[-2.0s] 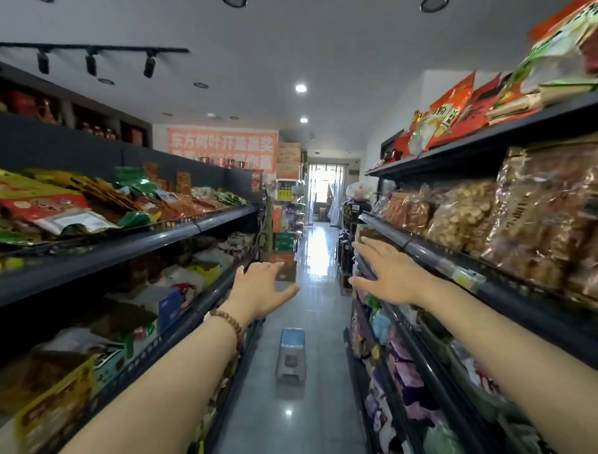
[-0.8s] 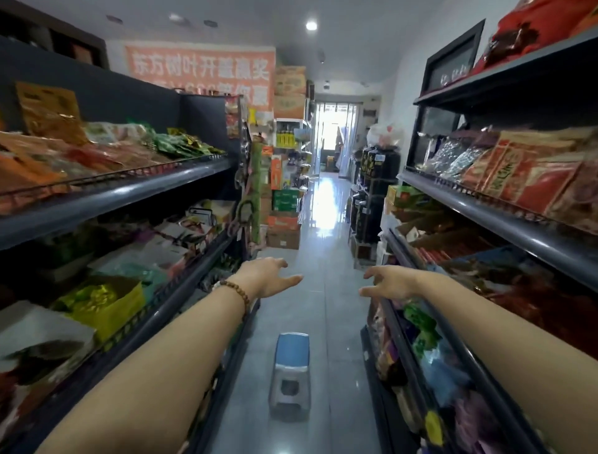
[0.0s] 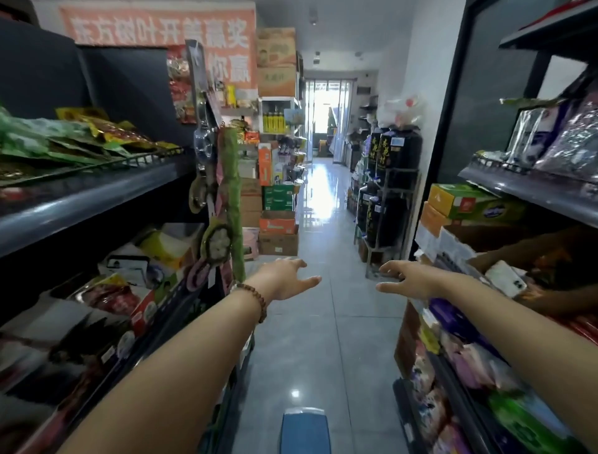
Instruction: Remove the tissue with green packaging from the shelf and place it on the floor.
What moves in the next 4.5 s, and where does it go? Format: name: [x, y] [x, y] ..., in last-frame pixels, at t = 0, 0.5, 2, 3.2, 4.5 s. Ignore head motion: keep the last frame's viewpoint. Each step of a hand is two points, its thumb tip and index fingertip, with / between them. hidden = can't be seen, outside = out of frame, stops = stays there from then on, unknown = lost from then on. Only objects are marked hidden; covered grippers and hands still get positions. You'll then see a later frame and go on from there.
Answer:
left hand: [322, 277]/[304, 262] [330, 215]/[318, 211] [522, 259]/[543, 256] [482, 378]/[508, 379] [472, 334]/[484, 318]
right hand: [373, 285]/[379, 268] [358, 230]/[362, 223] [528, 271]/[556, 274] [488, 388]/[518, 398] [490, 340]/[521, 348]

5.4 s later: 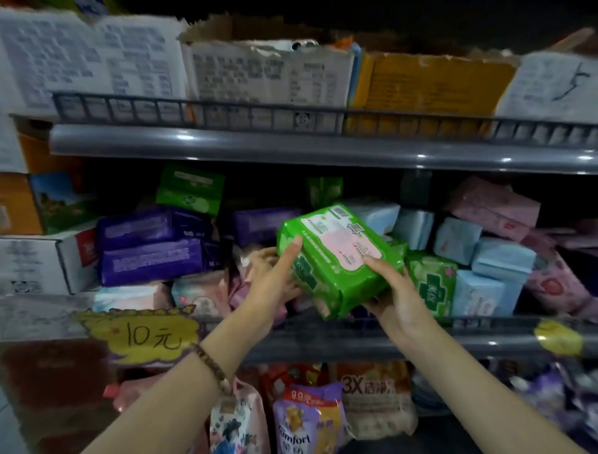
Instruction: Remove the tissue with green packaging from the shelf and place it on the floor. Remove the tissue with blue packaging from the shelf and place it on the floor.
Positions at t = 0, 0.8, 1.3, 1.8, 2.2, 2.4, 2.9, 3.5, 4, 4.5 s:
green tissue pack: [338, 259] [457, 425] outside outside outside outside outside hidden hidden hidden
left hand: [300, 240]/[287, 250] [426, 389]/[431, 419] outside outside outside outside outside [406, 349]/[385, 336] [372, 248]/[342, 214] [374, 223]/[344, 192]
right hand: [357, 260]/[361, 247] [474, 404]/[469, 399] outside outside outside outside outside [491, 365]/[474, 332] [414, 259]/[417, 230] [405, 216]/[421, 199]

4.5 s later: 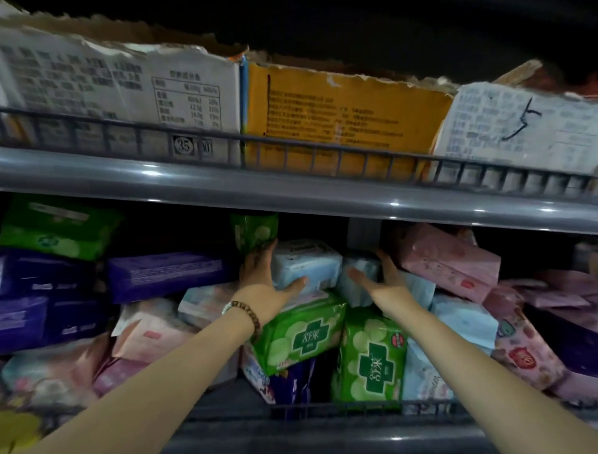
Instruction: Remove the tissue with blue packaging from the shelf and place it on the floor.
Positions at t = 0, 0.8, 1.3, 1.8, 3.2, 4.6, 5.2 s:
light blue tissue pack: [306, 265] [308, 289] [324, 317] [301, 319] [326, 440] outside outside
light blue tissue pack: [358, 279] [383, 289] [404, 319] [374, 292] [377, 349] outside outside
left hand: [305, 276]/[274, 236] [312, 315]/[263, 250] [342, 355]/[291, 279] [317, 311]/[257, 275] [327, 328]/[276, 322] outside outside
right hand: [347, 268]/[369, 247] [393, 290]/[421, 269] [404, 304]/[412, 290] [394, 283]/[385, 266] [406, 344]/[363, 336] outside outside

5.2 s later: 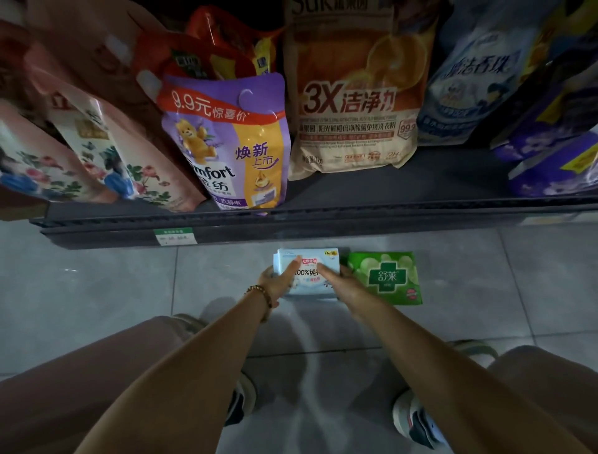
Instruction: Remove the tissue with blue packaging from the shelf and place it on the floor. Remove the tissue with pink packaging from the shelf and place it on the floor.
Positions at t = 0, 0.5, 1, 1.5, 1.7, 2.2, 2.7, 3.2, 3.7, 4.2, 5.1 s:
left hand: [300, 259]/[297, 272] [271, 228]/[271, 238] unknown
right hand: [315, 263]/[317, 263] [351, 243]/[366, 219] unknown

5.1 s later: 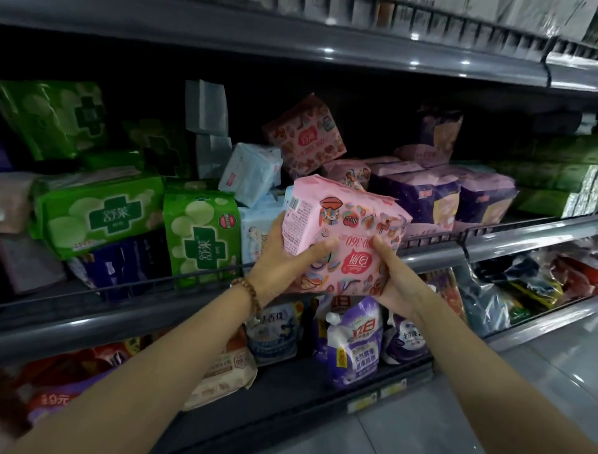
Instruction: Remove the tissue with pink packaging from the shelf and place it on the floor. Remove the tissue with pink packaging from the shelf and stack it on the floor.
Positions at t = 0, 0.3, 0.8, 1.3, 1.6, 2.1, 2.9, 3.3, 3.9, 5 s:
pink patterned tissue pack: [344, 238] [332, 256] [257, 426] outside outside outside outside outside stops
left hand: [337, 245]/[310, 210] [329, 262]/[313, 236] [232, 421]/[244, 409] outside outside [263, 441]/[273, 449] outside outside outside outside
right hand: [369, 243]/[342, 241] [364, 261]/[335, 254] [276, 409]/[268, 413] outside outside [294, 406]/[305, 378] outside outside outside/[197, 453] outside

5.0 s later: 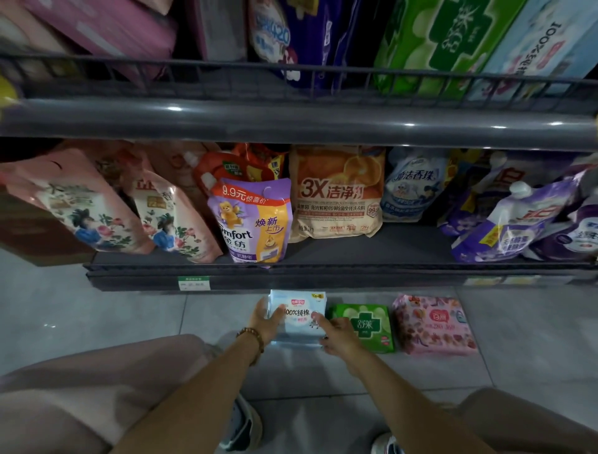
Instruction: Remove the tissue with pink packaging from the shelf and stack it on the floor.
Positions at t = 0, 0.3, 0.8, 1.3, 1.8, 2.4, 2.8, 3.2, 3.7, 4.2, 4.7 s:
light blue tissue pack: [297, 315] [310, 312] [310, 312] [310, 312] [310, 312] [310, 312] [310, 312] [310, 312] [310, 312] hidden hidden
pink patterned tissue pack: hidden outside outside outside outside outside [501, 320] [456, 305] [476, 306] hidden hidden
left hand: [284, 305]/[271, 298] [305, 251]/[301, 242] outside outside outside outside [504, 305]/[486, 314] [434, 304]/[429, 303] [462, 278]/[436, 264] outside outside
right hand: [313, 313]/[320, 326] [370, 296]/[372, 294] outside outside outside outside [533, 301]/[522, 300] [477, 301]/[469, 306] [510, 269]/[513, 262] outside outside

